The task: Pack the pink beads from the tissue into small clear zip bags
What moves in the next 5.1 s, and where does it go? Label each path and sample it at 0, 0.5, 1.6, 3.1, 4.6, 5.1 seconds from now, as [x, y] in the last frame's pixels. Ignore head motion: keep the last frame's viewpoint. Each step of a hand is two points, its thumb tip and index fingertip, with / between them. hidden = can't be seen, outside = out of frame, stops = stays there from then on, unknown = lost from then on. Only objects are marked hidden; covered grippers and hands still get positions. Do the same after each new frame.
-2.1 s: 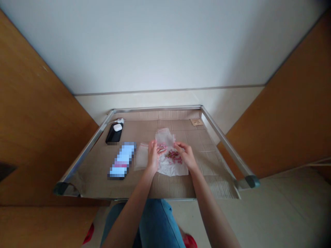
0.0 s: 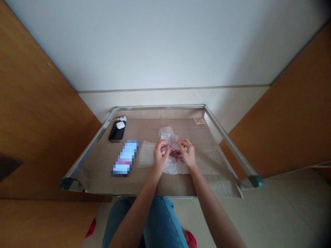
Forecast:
small clear zip bag: [172, 143] [173, 141] [176, 143] [149, 150] stops
left hand: [169, 146]/[167, 142] [173, 148]/[169, 141] [169, 149]/[172, 146] [148, 155]/[150, 157] [156, 146]/[155, 139] [157, 145]/[152, 136]
right hand: [178, 144]/[175, 144] [177, 142]/[175, 146] [181, 140]/[184, 145] [172, 149]/[175, 152] stops

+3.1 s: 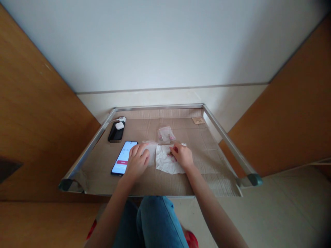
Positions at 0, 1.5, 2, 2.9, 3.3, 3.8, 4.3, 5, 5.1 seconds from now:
small clear zip bag: [165, 135] [165, 135] [165, 135] [166, 135] [167, 134] [169, 141] [165, 142] stops
left hand: [147, 155]/[149, 157] [156, 146]/[154, 139] [156, 145]/[151, 136] [167, 140]/[166, 142] [166, 139]/[168, 139] [161, 140]/[160, 142] [155, 140]/[157, 140] [170, 149]/[169, 148] [170, 149]/[169, 148]
right hand: [171, 148]/[174, 151] [172, 147]/[173, 150] [171, 148]/[174, 151] [175, 143]/[177, 147] [176, 142]/[177, 146] [179, 140]/[176, 138] [174, 144]/[172, 148] [170, 150]/[171, 151] [170, 150]/[170, 151]

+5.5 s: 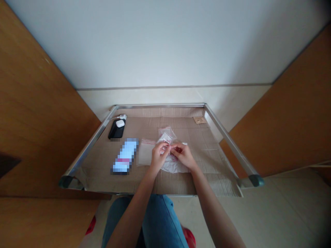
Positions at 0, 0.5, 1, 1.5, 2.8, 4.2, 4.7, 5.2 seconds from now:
small clear zip bag: [167, 141] [167, 141] [168, 142] [167, 143] [174, 143] [173, 145] [167, 142] [165, 141]
left hand: [170, 147]/[169, 146] [169, 147]/[171, 148] [169, 149]/[171, 148] [166, 146]/[167, 146] [174, 152]/[168, 140] [165, 150]/[167, 146] [161, 149]/[162, 144] [161, 148]/[162, 142]
right hand: [170, 149]/[169, 150] [171, 149]/[170, 150] [171, 148]/[172, 150] [175, 146]/[175, 147] [182, 138]/[178, 139] [180, 140]/[176, 147] [183, 138]/[185, 145] [180, 138]/[181, 147]

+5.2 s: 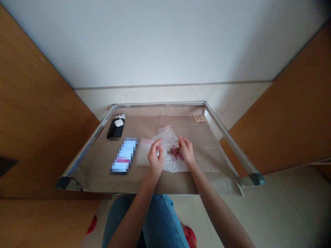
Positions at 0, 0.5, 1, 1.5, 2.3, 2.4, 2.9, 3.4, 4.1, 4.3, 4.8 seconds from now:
small clear zip bag: [164, 140] [164, 139] [146, 149] [145, 152] stops
small clear zip bag: hidden hidden [166, 134] [166, 134] [165, 134] [165, 134] [167, 136] [170, 140] [167, 143] stops
left hand: [160, 147]/[161, 141] [161, 146]/[161, 140] [151, 162]/[144, 150] [149, 169]/[140, 158] [173, 150]/[170, 143] [173, 150]/[170, 143] [169, 143]/[169, 138] [165, 143]/[161, 142] [171, 146]/[169, 145] stops
right hand: [180, 137]/[180, 146] [181, 136]/[178, 145] [181, 137]/[175, 142] [181, 136]/[175, 140] [185, 135]/[177, 140] [185, 135]/[176, 140] [185, 135]/[179, 137] [180, 138]/[177, 141] [174, 144]/[172, 145] [173, 145]/[171, 145] [171, 147]/[169, 146]

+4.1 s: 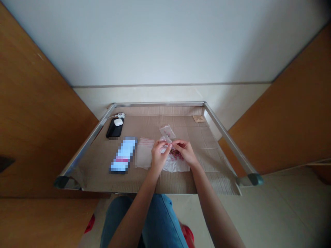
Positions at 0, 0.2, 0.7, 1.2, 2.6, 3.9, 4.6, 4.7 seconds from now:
small clear zip bag: [167, 143] [166, 143] [166, 143] [168, 144] [169, 140] [180, 135] [174, 141] [174, 141]
left hand: [170, 145]/[169, 144] [170, 145]/[170, 145] [169, 144]/[169, 144] [169, 146]/[171, 146] [163, 143]/[164, 139] [172, 148]/[167, 139] [173, 150]/[174, 146] [170, 148]/[173, 146]
right hand: [173, 144]/[171, 145] [172, 145]/[170, 145] [171, 146]/[169, 146] [170, 145]/[171, 146] [179, 141]/[175, 141] [187, 135]/[183, 140] [182, 138]/[183, 144] [183, 137]/[184, 145]

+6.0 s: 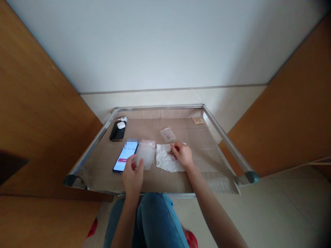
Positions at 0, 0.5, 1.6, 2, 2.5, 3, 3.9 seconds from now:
small clear zip bag: [145, 154] [147, 150] [149, 150] [148, 149] [150, 144] [148, 150] [146, 153]
left hand: [141, 159]/[136, 155] [152, 151]/[145, 140] [154, 154]/[151, 145] [151, 153]/[148, 142] [155, 143]/[149, 133] [154, 147]/[147, 139] [169, 140]/[169, 140]

